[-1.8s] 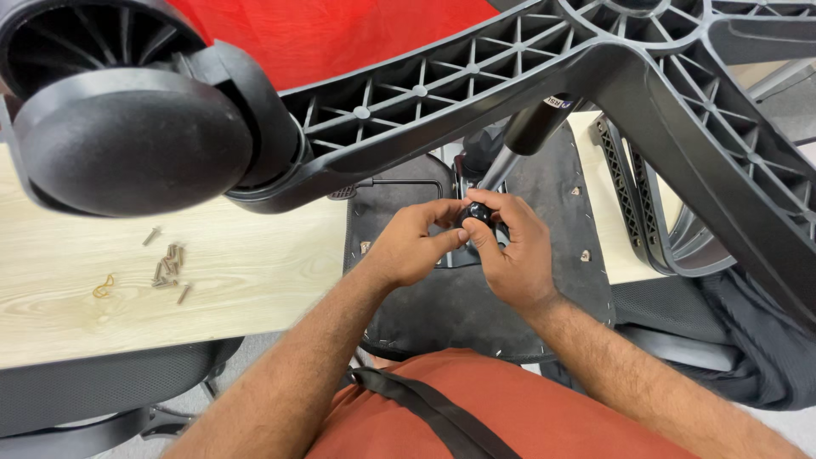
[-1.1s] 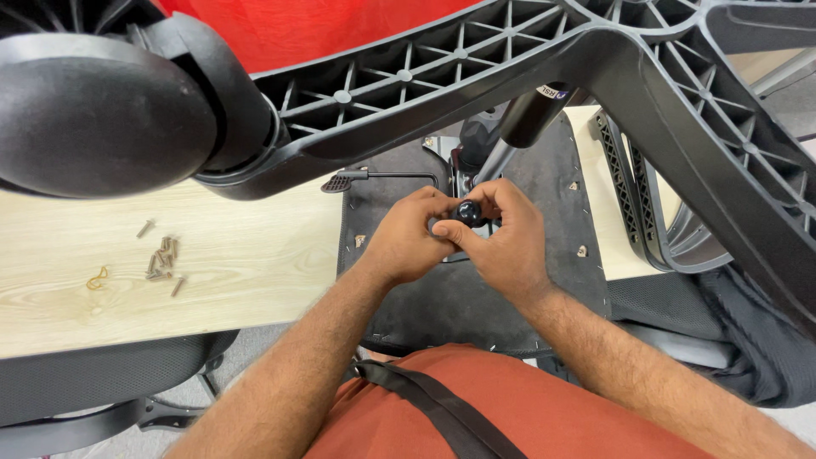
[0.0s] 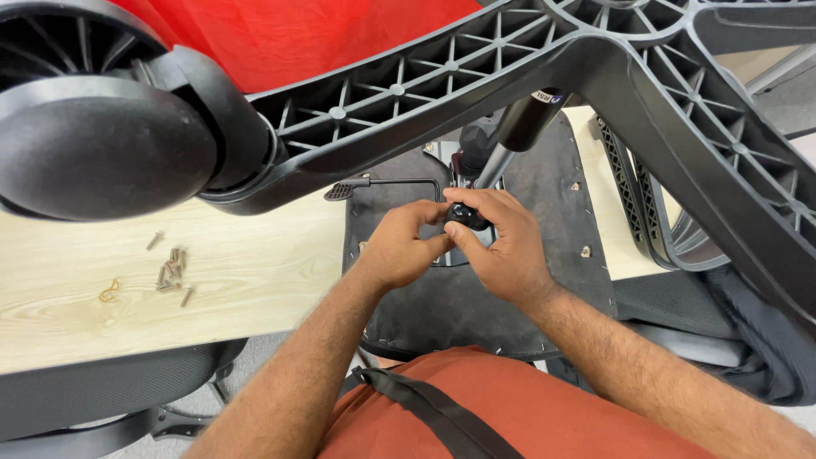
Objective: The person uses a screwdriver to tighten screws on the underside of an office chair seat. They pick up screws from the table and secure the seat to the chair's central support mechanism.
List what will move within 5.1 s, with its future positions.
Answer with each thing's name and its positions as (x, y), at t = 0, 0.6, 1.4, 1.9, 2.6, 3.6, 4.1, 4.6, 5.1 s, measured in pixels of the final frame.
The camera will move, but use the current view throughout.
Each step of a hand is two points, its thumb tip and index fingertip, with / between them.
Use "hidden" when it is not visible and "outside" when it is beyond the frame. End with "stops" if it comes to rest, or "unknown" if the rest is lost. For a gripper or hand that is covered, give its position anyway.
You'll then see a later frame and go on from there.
left hand: (458, 237)/(455, 217) (451, 241)/(451, 213) (447, 243)/(442, 213) (458, 236)/(451, 209) (458, 245)/(453, 224) (461, 256)/(454, 232) (451, 241)/(453, 229) stops
right hand: (451, 229)/(448, 197) (434, 237)/(453, 212) (443, 236)/(456, 208) (459, 226)/(456, 187) (437, 235)/(470, 217) (439, 231)/(456, 201) (456, 225)/(448, 186) (433, 236)/(451, 208) (453, 228)/(457, 186)

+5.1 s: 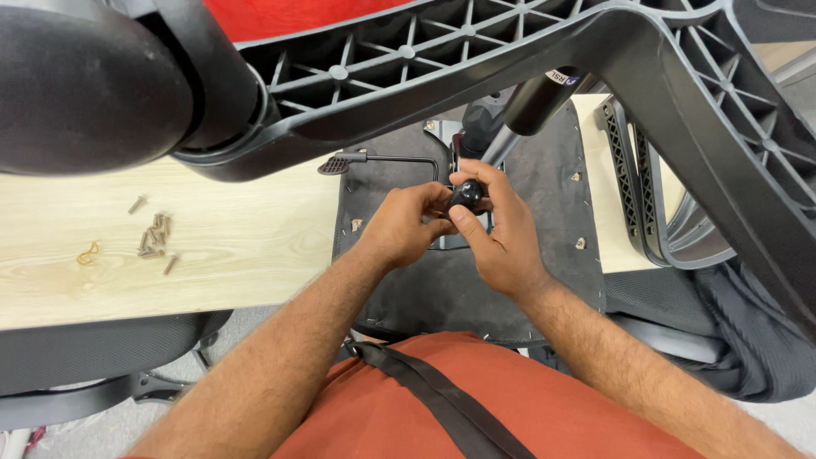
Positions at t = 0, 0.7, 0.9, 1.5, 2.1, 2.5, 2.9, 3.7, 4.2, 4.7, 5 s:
black-handled screwdriver: (465, 196) (462, 200) (462, 200) (470, 198) (469, 206) (466, 210) (473, 215) (461, 202) (473, 202) (463, 204) (462, 203)
right hand: (455, 211)/(461, 167) (448, 211)/(455, 176) (445, 211)/(459, 178) (445, 213)/(468, 180) (468, 218)/(456, 180) (467, 221)/(455, 185) (456, 225)/(463, 191) (456, 216)/(450, 180) (445, 212)/(466, 191) (459, 215)/(453, 174) (457, 215)/(451, 175)

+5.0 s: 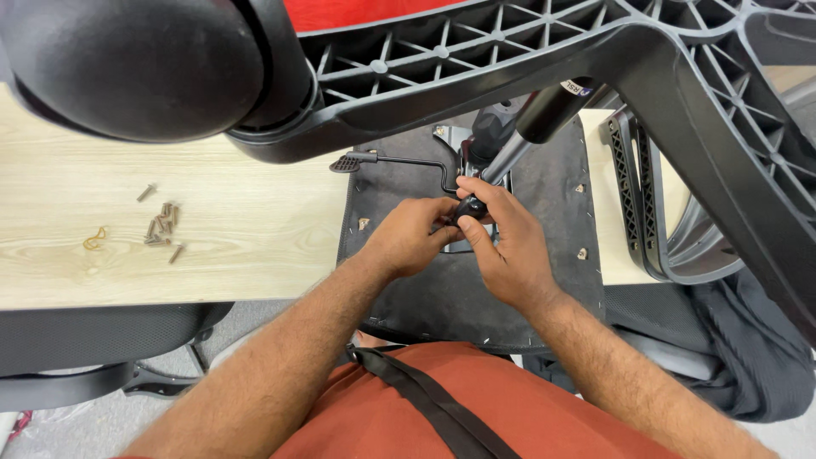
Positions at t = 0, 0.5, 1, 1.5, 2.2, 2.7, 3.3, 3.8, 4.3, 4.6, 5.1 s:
left hand: (465, 232)/(462, 219) (464, 231)/(459, 222) (466, 231)/(461, 223) (459, 237)/(460, 197) (490, 225)/(481, 198) (486, 218)/(489, 188) (486, 219)/(488, 186) (468, 204)/(490, 182) (483, 214)/(487, 190) (488, 219)/(494, 194) (479, 214)/(500, 188)
right hand: (464, 220)/(460, 181) (462, 218)/(460, 181) (462, 219)/(461, 185) (446, 222)/(461, 196) (458, 223)/(455, 195) (456, 233)/(456, 216) (456, 231)/(458, 220) (459, 227)/(455, 201) (454, 226)/(461, 192) (451, 231)/(452, 209) (453, 232)/(448, 220)

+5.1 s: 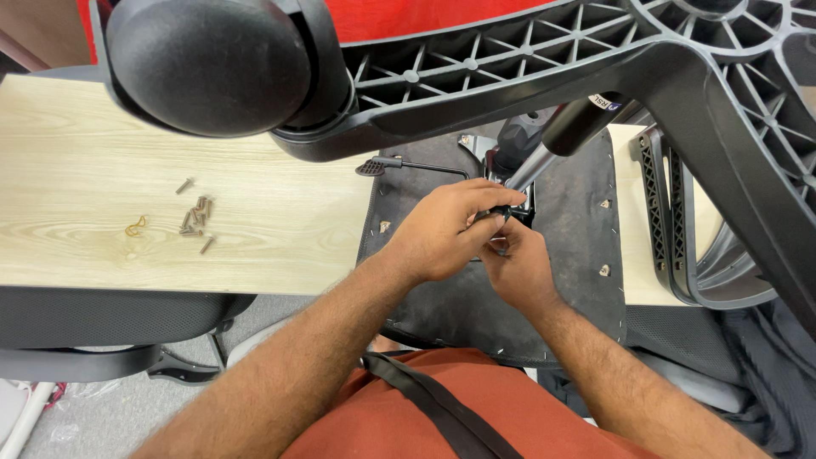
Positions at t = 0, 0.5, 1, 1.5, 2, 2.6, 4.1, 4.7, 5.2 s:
black-handled screwdriver: (495, 214) (493, 224) (497, 219) (498, 224) (497, 216) (498, 220) (518, 274) (529, 283) (527, 291)
black office chair seat with mechanism: (495, 229) (495, 229) (495, 229) (495, 229) (495, 229) (495, 229) (493, 223) (491, 202) (494, 202)
left hand: (503, 223)/(526, 199) (514, 229)/(524, 210) (500, 221)/(522, 205) (511, 239)/(530, 214) (493, 220)/(523, 204) (509, 229)/(527, 217) (387, 278)/(356, 226) (387, 268)/(347, 239) (375, 278)/(349, 262)
right hand: (475, 240)/(471, 227) (475, 240)/(481, 231) (475, 244)/(472, 234) (474, 243)/(481, 234) (472, 239)/(468, 231) (474, 238)/(480, 242) (506, 301)/(533, 306) (519, 305)/(548, 308) (524, 306)/(541, 309)

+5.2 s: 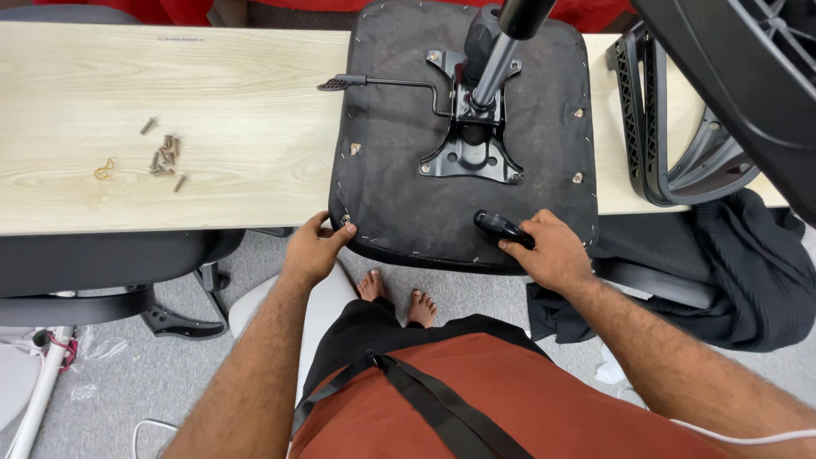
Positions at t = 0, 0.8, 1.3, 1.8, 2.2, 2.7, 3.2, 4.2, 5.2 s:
black-handled screwdriver: (505, 229) (505, 224) (505, 223) (510, 222) (512, 219) (596, 201) (579, 217) (555, 242) (548, 234)
black office chair seat with mechanism: (467, 140) (459, 157) (458, 153) (463, 149) (465, 145) (471, 138) (464, 139) (425, 147) (491, 163)
black star-shaped chair base with casters: (733, 57) (733, 57) (733, 57) (733, 57) (733, 57) (725, 21) (685, 55) (658, 31) (616, 11)
left hand: (351, 229)/(325, 216) (175, 192)/(151, 170) (158, 183)/(149, 190) (174, 170)/(183, 164) (256, 158)/(262, 152) (359, 208)/(350, 223) (350, 209)/(339, 219) (592, 174)/(607, 188) (485, 123)/(528, 156)
right hand: (502, 244)/(521, 247) (497, 238)/(519, 248) (498, 237)/(519, 249) (503, 236)/(525, 243) (508, 236)/(532, 247) (562, 219)/(590, 234) (541, 244)/(573, 259) (520, 262)/(550, 262) (527, 270)/(562, 273)

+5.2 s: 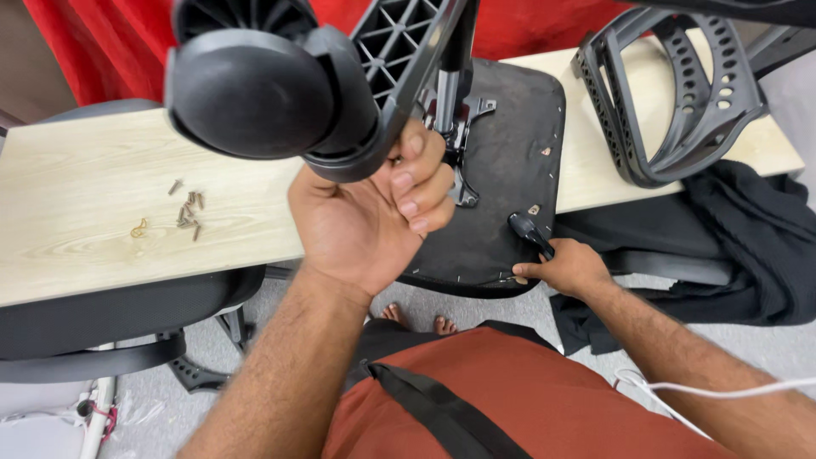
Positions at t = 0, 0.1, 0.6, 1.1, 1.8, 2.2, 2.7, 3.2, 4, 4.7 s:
black-handled screwdriver: (532, 236) (527, 233) (501, 252) (470, 200) (452, 209) (523, 185) (495, 189) (496, 179) (485, 175) (481, 139)
black office chair seat with mechanism: (464, 176) (457, 171) (421, 177) (413, 178) stops
black star-shaped chair base with casters: (421, 38) (389, 49) (230, 121) stops
left hand: (358, 140)/(403, 161) (332, 136)/(386, 161) (393, 207)/(405, 201) (442, 257)/(413, 239) (448, 286)/(423, 249) (447, 284)/(422, 247) (424, 255)/(411, 239) (434, 206)/(426, 202) (432, 217)/(428, 212) (438, 217)/(436, 207)
right hand: (516, 274)/(552, 273) (511, 273)/(552, 271) (505, 275)/(534, 281) (471, 232)/(456, 211) (458, 221)/(480, 219) (521, 190)/(540, 192) (501, 189)/(515, 211) (500, 192)/(508, 210) (492, 190)/(495, 208) (475, 167)/(475, 156)

